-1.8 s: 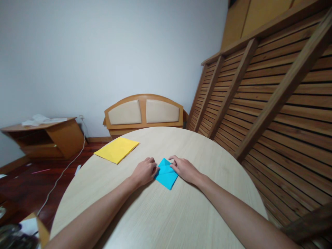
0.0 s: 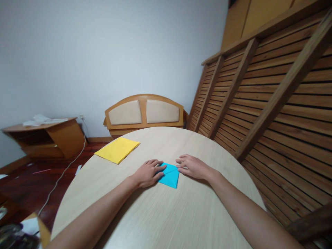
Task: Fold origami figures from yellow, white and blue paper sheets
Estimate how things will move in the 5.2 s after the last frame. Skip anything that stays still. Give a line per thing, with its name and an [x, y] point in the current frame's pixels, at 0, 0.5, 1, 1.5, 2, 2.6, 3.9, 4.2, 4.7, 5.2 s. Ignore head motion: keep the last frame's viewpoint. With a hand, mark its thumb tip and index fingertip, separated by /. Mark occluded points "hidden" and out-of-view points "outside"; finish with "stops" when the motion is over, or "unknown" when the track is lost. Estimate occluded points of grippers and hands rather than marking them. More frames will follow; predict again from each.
blue folded origami paper: [169, 175] [168, 173] [170, 173] [171, 173] [173, 174] [175, 178] [174, 185] [174, 184] [173, 188] [172, 182]
left hand: [164, 174]/[168, 167] [164, 173]/[169, 167] [163, 174]/[169, 167] [164, 174]/[169, 167] [166, 179]/[167, 170] [169, 183]/[168, 172] [165, 175]/[161, 174] [165, 175]/[164, 173] [167, 176]/[168, 172] [163, 174]/[163, 174]
right hand: [177, 170]/[177, 172] [171, 188]/[164, 176] [176, 178]/[170, 167] [174, 174]/[169, 168] [177, 164]/[176, 162] [176, 165]/[176, 165] [174, 177]/[174, 171] [173, 177]/[175, 171] [172, 177]/[173, 171] [173, 167]/[173, 164]

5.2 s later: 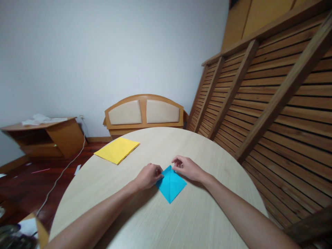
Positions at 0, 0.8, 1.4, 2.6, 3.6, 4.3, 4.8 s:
blue folded origami paper: [171, 183] [169, 173] [170, 172] [168, 163] [166, 162] [168, 170] [167, 168]
left hand: [162, 176]/[163, 176] [161, 175]/[165, 173] [169, 180]/[167, 177] [159, 165]/[161, 163] [156, 166]/[160, 164] [158, 171]/[162, 171] [163, 173]/[163, 174]
right hand: [173, 168]/[172, 165] [176, 163]/[175, 165] [175, 164]/[173, 156] [173, 165]/[171, 155] [176, 164]/[169, 154] [177, 175]/[168, 170] [172, 175]/[168, 174]

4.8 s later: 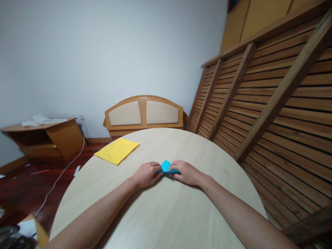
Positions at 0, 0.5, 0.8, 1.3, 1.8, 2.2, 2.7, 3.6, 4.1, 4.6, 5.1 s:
left hand: [162, 174]/[163, 174] [163, 173]/[161, 176] [163, 169]/[159, 174] [161, 168]/[158, 171] [161, 170]/[165, 166] [162, 171]/[169, 168] [161, 175]/[165, 173] [164, 182]/[170, 174] [167, 185]/[173, 175] [163, 174]/[166, 167] [160, 173]/[166, 166]
right hand: [171, 176]/[168, 174] [169, 172]/[172, 175] [172, 168]/[172, 170] [174, 168]/[170, 162] [174, 170]/[171, 166] [164, 180]/[162, 168] [166, 182]/[163, 167] [168, 180]/[165, 165] [171, 174]/[172, 160] [169, 179]/[166, 165] [169, 196]/[161, 177]

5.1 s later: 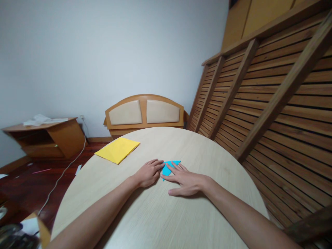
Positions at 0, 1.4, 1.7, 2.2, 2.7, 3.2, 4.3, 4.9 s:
left hand: [161, 172]/[167, 165] [166, 175]/[164, 171] [166, 180]/[166, 171] [164, 176]/[164, 171] [164, 174]/[163, 172] [163, 170]/[163, 170] [158, 167]/[163, 161] [158, 162]/[164, 160]
right hand: [169, 195]/[161, 176] [173, 174]/[170, 168] [174, 174]/[170, 170] [171, 174]/[170, 171] [170, 172]/[170, 171] [171, 168]/[169, 167] [168, 169]/[166, 165] [169, 170]/[164, 162]

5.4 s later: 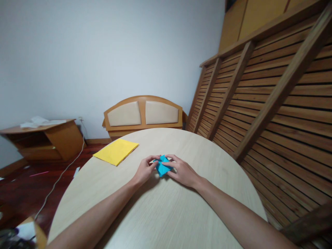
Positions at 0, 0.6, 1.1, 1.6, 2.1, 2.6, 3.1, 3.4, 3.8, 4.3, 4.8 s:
blue folded origami paper: [163, 166] [165, 167] [164, 166] [166, 162] [168, 159] [168, 162] [166, 166] [167, 169] [167, 172] [169, 169] [169, 166]
left hand: [160, 161]/[161, 159] [162, 164]/[160, 159] [162, 161]/[160, 161] [162, 161]/[158, 162] [162, 165]/[161, 165] [162, 166]/[165, 165] [163, 164]/[164, 163] [164, 164]/[165, 166] [165, 165]/[165, 165] [164, 164]/[161, 165] [164, 164]/[162, 166]
right hand: [167, 172]/[161, 165] [168, 161]/[167, 160] [168, 162]/[170, 160] [169, 161]/[170, 152] [172, 163]/[167, 159] [172, 162]/[169, 155] [168, 164]/[166, 162] [167, 165]/[163, 160] [166, 167]/[162, 162] [168, 162]/[166, 159] [168, 161]/[168, 160]

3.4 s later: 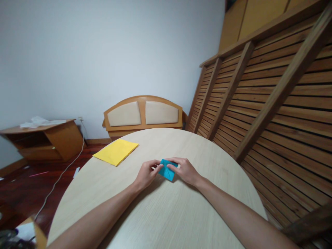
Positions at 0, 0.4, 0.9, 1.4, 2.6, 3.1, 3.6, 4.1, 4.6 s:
blue folded origami paper: [168, 169] [168, 172] [169, 169] [169, 166] [168, 164] [169, 166] [173, 172] [167, 167] [167, 176]
left hand: [164, 165]/[165, 166] [165, 165]/[165, 166] [164, 164]/[161, 166] [164, 165]/[163, 166] [165, 166]/[163, 169] [163, 166]/[162, 170] [166, 171]/[165, 175] [162, 162]/[160, 166] [165, 169]/[163, 171]
right hand: [167, 166]/[163, 161] [166, 167]/[162, 162] [168, 162]/[166, 159] [169, 161]/[168, 161] [172, 158]/[170, 158] [172, 159]/[173, 160] [170, 161]/[171, 163] [170, 166]/[169, 162] [171, 170]/[166, 165]

